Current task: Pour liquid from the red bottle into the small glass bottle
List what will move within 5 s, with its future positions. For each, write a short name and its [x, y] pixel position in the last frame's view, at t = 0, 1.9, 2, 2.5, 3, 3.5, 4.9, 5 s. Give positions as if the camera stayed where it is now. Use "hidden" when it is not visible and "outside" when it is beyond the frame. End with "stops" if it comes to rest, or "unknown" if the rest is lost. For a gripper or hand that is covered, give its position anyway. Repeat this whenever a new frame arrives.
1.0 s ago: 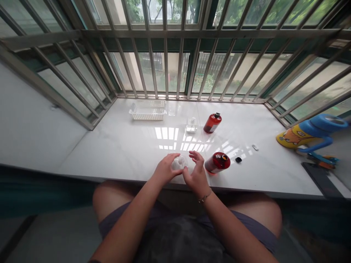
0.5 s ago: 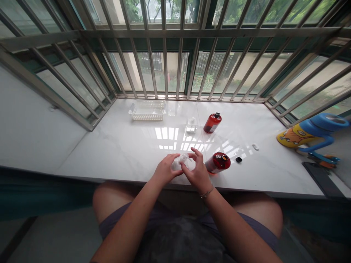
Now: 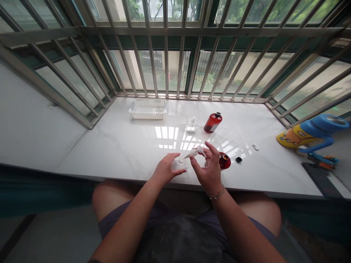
white spray pump top with tube: hidden [275, 143] [269, 145] [257, 148] [258, 148] stops
open red bottle: [224, 161] [224, 161] [224, 161] [224, 161] [224, 161] [224, 161] [216, 166] [216, 166]

